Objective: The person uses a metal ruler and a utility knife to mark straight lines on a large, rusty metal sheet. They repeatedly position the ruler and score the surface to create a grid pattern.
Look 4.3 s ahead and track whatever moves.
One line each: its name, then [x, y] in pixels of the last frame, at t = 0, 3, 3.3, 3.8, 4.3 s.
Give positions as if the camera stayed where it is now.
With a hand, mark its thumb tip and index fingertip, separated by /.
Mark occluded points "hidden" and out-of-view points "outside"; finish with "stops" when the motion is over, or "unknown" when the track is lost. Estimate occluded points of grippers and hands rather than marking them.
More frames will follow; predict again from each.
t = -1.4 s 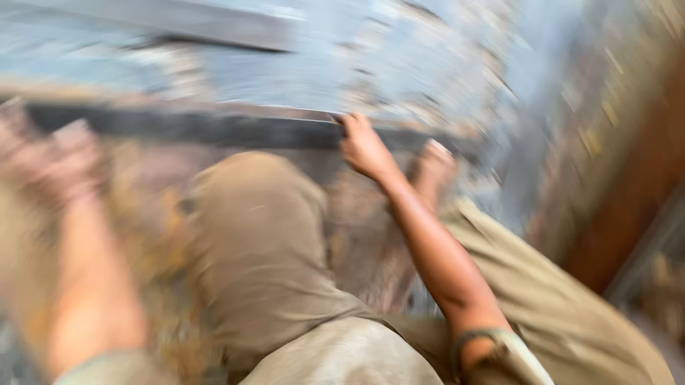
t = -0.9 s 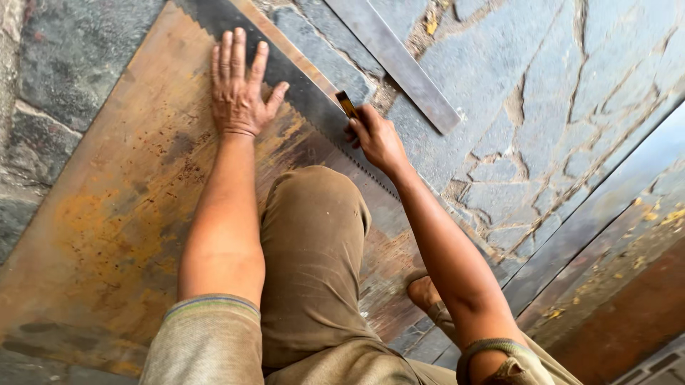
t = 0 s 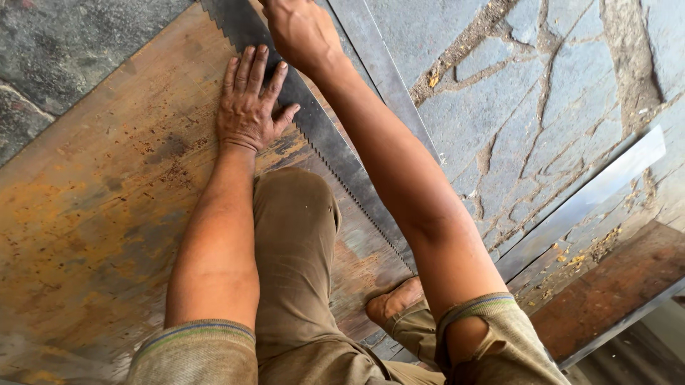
long dark saw blade used as a ruler: [319, 128] [370, 218] [367, 215] [368, 214] [317, 170]
small flat metal scoring knife: hidden [407, 262] [406, 260] [410, 264] [359, 211]
right hand: [272, 12]/[271, 7] [405, 272]/[420, 263] [402, 270]/[418, 261] [414, 276]/[423, 269] [363, 224]/[363, 213]

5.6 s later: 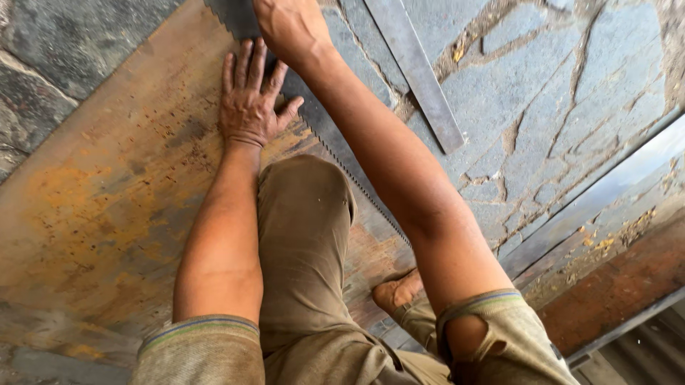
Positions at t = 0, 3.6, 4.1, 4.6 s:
long dark saw blade used as a ruler: [324, 126] [377, 203] [350, 174] [315, 136]
small flat metal scoring knife: hidden [422, 252] [383, 204] [332, 117]
right hand: [268, 16]/[263, 2] [424, 264]/[433, 255] [387, 216]/[388, 207] [337, 134]/[342, 129]

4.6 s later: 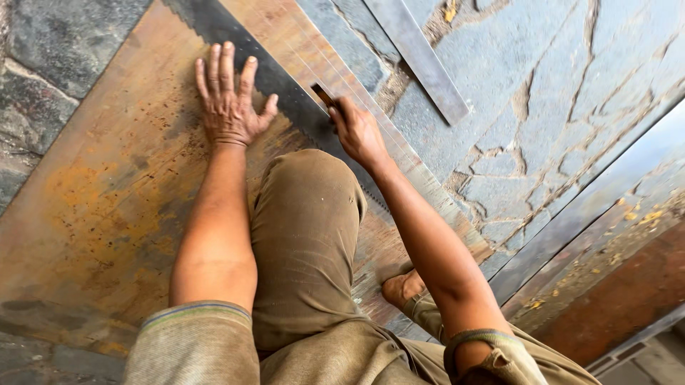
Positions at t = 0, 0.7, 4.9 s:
small flat metal scoring knife: [324, 96] [274, 25] hidden
right hand: [331, 113]/[335, 108] [280, 43]/[286, 39] [377, 196]/[379, 184]

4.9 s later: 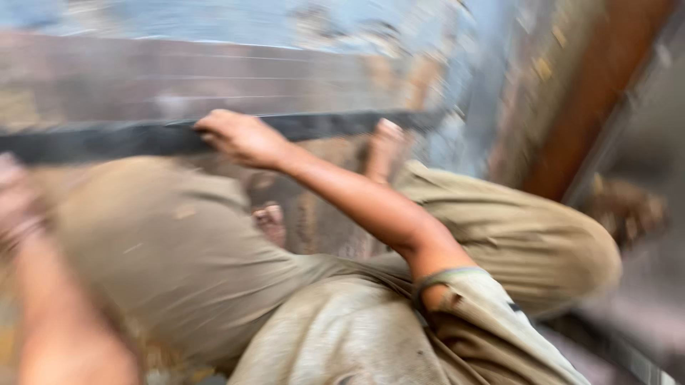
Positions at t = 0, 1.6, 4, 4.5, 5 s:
long dark saw blade used as a ruler: hidden [50, 137] [246, 140] [242, 138] [138, 156]
right hand: [214, 139]/[200, 123] outside [346, 145]/[353, 122] [355, 141]/[352, 122] [178, 152]/[171, 129]

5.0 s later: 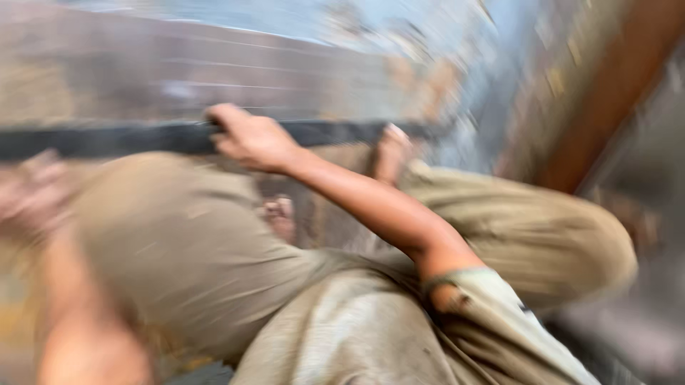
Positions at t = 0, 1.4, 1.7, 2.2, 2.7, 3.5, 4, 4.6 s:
long dark saw blade used as a ruler: [171, 138] [87, 121] [124, 118] [177, 124] [251, 137] [272, 133] [261, 135] [261, 134]
left hand: [85, 116]/[1, 81] [51, 124]/outside [54, 122]/outside [89, 146]/[45, 134] [267, 209]/[259, 217] [274, 205]/[266, 208] [268, 208]/[262, 210] [267, 206]/[257, 205]
right hand: [220, 139]/[216, 115] outside [248, 128]/[216, 110] [347, 132]/[325, 116] [487, 147]/[488, 150] [376, 150]/[377, 131] stops

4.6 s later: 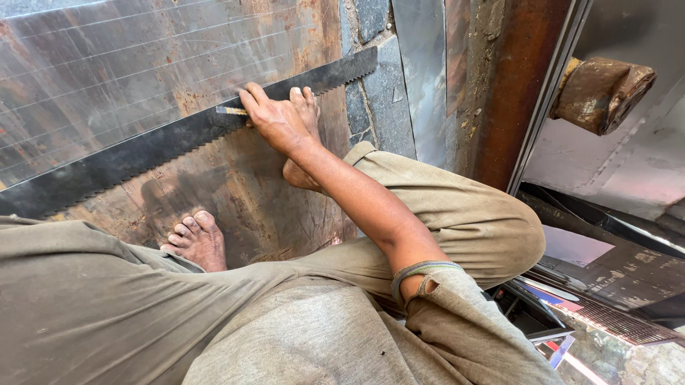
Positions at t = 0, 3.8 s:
long dark saw blade used as a ruler: [118, 160] [89, 163]
left hand: [199, 219]/[189, 224] outside

